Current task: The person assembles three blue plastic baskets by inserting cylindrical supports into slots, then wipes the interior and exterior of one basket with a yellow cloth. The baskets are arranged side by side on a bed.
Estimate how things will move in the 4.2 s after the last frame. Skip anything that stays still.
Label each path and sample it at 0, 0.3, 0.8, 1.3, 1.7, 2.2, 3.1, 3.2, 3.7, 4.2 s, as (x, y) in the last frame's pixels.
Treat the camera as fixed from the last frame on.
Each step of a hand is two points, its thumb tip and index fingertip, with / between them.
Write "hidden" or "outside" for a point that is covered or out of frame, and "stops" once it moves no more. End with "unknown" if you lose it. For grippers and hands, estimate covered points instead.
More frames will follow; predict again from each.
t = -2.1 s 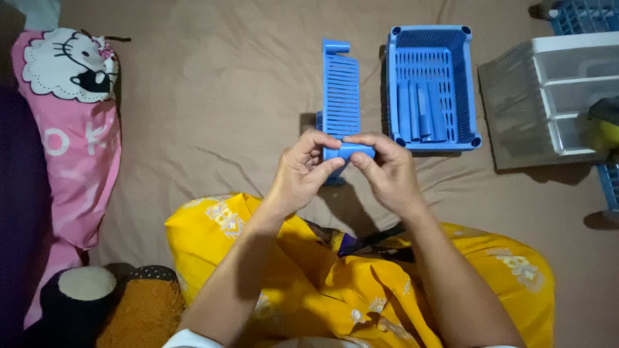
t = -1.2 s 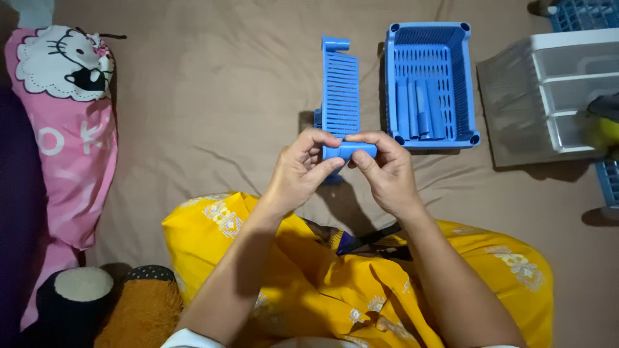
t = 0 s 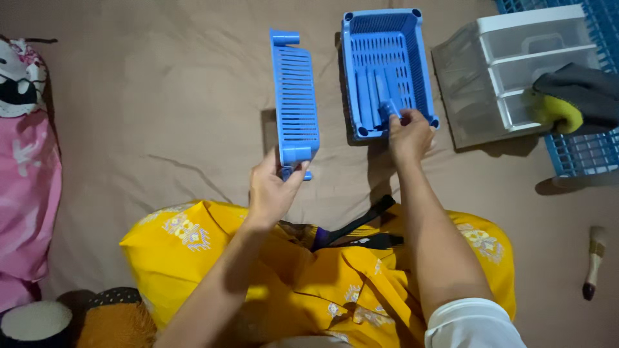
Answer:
blue plastic basket: (295, 102) (280, 93) (281, 110) (289, 98) (293, 98) (287, 91) (281, 93) (290, 90) stops
short blue plastic tube: (389, 110) (384, 107) (384, 108) (341, 121) (401, 108) (371, 113) stops
short blue plastic tube: (307, 176) (312, 178) (312, 192) (338, 167) (338, 167) (338, 167) (309, 148) (312, 149) stops
left hand: (306, 162)/(303, 149) (299, 146)/(282, 153) (292, 106)/(289, 97) (314, 126)/(316, 89) (344, 135)/(349, 134) (343, 129)/(350, 125) (292, 162)/(285, 140) (295, 159)/(290, 137) (305, 157)/(300, 134) (303, 162)/(304, 149)
right hand: (394, 118)/(402, 116) (385, 119)/(393, 121) (385, 115)/(392, 117) (348, 128)/(341, 132) (404, 112)/(410, 116) (371, 121)/(380, 124) (314, 154)/(314, 144) (315, 152)/(315, 142) (319, 149)/(320, 145) (319, 151)/(318, 146)

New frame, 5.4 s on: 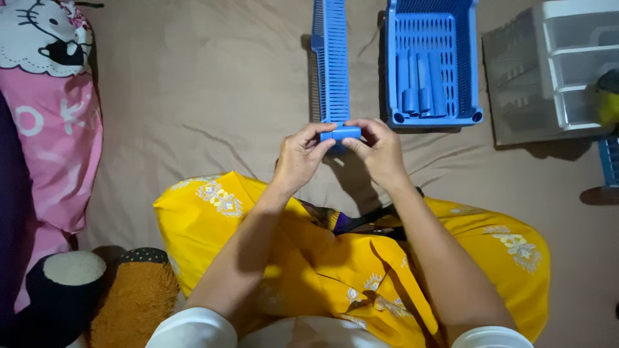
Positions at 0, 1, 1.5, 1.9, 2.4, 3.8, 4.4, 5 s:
blue plastic basket: (332, 70) (330, 63) (334, 65) (356, 58) (366, 72) (362, 51) (299, 66) (304, 70)
short blue plastic tube: (349, 132) (358, 125) (381, 115) (427, 101) (455, 93) (456, 93) (459, 99) (459, 99)
short blue plastic tube: hidden hidden hidden hidden hidden hidden (347, 122) (349, 100)
left hand: (330, 142)/(332, 128) (333, 142)/(326, 112) (347, 140)/(337, 104) (376, 135)/(385, 126) (421, 137)/(424, 127) (371, 121)/(371, 104) (252, 92)/(254, 82) (323, 119)/(307, 77)
right hand: (345, 141)/(348, 126) (367, 120)/(364, 126) (392, 110)/(383, 117) (436, 99)/(430, 104) (451, 98)/(453, 101) (430, 104)/(429, 103) (340, 129)/(339, 112) (342, 100)/(341, 97)

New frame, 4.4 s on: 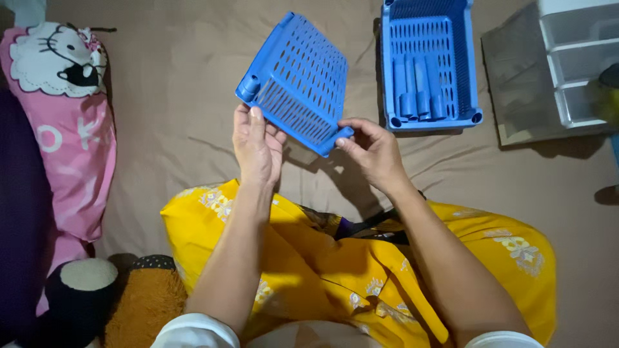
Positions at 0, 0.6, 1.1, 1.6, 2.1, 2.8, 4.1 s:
blue plastic basket: (298, 83) (301, 87) (329, 87) (334, 87) (331, 85) (300, 45) (320, 87)
short blue plastic tube: (344, 134) (340, 113) (352, 136) (356, 134) (357, 131) (398, 97) (426, 110)
left hand: (254, 108)/(256, 99) (318, 131)/(304, 93) (332, 143)/(308, 90) (334, 141)/(313, 90) (334, 137)/(311, 87) (300, 107)/(285, 82) (372, 152)/(375, 146)
right hand: (338, 141)/(337, 125) (336, 114)/(335, 110) (346, 136)/(339, 127) (355, 131)/(344, 126) (353, 130)/(346, 124) (413, 89)/(402, 83) (426, 120)/(437, 117)

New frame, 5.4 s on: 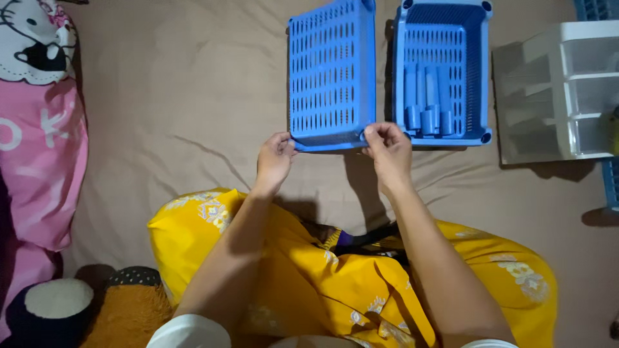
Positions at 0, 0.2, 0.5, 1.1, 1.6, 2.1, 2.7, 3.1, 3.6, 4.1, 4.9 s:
blue plastic basket: (332, 75) (335, 69) (305, 74) (261, 68) (258, 71) (244, 67) stops
blue plastic basket with pale rim: (444, 73) (444, 73) (444, 73) (441, 75) (441, 71) (437, 72) (439, 76) (433, 75) (430, 77) (434, 70) (435, 65)
left hand: (294, 140)/(296, 132) (318, 160)/(286, 119) (306, 144)/(278, 119) (245, 132)/(223, 126) (263, 131)/(269, 139) (377, 125)/(378, 122) (378, 130)/(382, 131) (378, 100)/(372, 101) (382, 102)/(373, 96) (382, 98)/(373, 90) (383, 94)/(376, 83)
right hand: (367, 130)/(368, 129) (343, 137)/(350, 123) (317, 146)/(324, 126) (443, 133)/(438, 138) (447, 133)/(442, 130) (441, 134)/(437, 129) (441, 134)/(437, 126) (429, 135)/(418, 139) (465, 99)/(480, 98) (467, 98)/(483, 97) (472, 90)/(477, 84)

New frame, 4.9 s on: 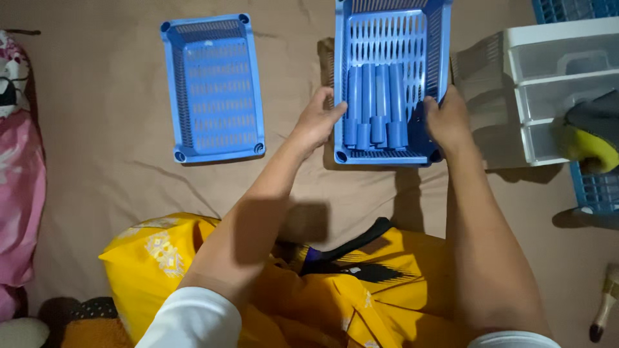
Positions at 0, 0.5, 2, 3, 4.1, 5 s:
blue plastic basket: (214, 89) (214, 89) (214, 89) (214, 89) (201, 95) (192, 98)
blue plastic basket with pale rim: (389, 77) (351, 78) (286, 91) (286, 91) (302, 94) (289, 93)
short blue plastic tube: (378, 130) (378, 130) (282, 135) (199, 118) (212, 125) (212, 125)
left hand: (346, 107)/(339, 96) (281, 108)/(296, 115) (273, 148)/(277, 130) (205, 136)/(193, 111) (233, 175)/(230, 152) (269, 170)/(258, 140)
right hand: (429, 99)/(434, 93) (391, 100)/(394, 99) (305, 154)/(294, 120) (222, 130)/(215, 98) (319, 163)/(323, 145) (360, 149)/(369, 135)

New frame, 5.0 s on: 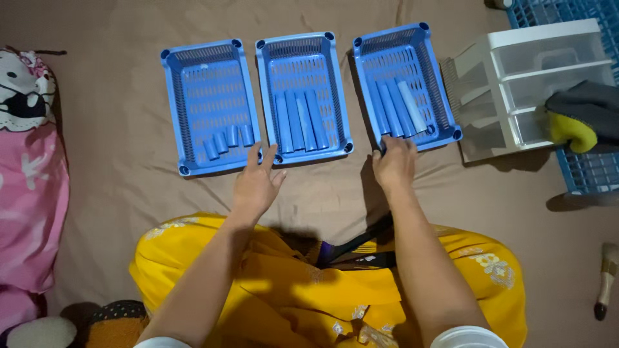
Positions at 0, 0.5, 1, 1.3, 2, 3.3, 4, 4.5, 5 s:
blue plastic basket: (210, 107) (212, 101) (216, 100) (216, 100) (216, 100) (216, 100) (216, 100) (217, 98) (214, 95)
left hand: (285, 174)/(274, 145) (285, 170)/(275, 146) (278, 167)/(269, 145) (278, 168)/(269, 145) (301, 179)/(293, 153) (288, 170)/(291, 172) (268, 163)/(278, 178) (236, 153)/(246, 155) (282, 165)/(282, 174)
right hand: (375, 150)/(383, 136) (362, 147)/(366, 135) (341, 154)/(347, 139) (360, 151)/(365, 137) (376, 141)/(383, 128) (342, 186)/(343, 178) (346, 175)/(349, 163) (340, 179)/(341, 169) (380, 152)/(374, 165)

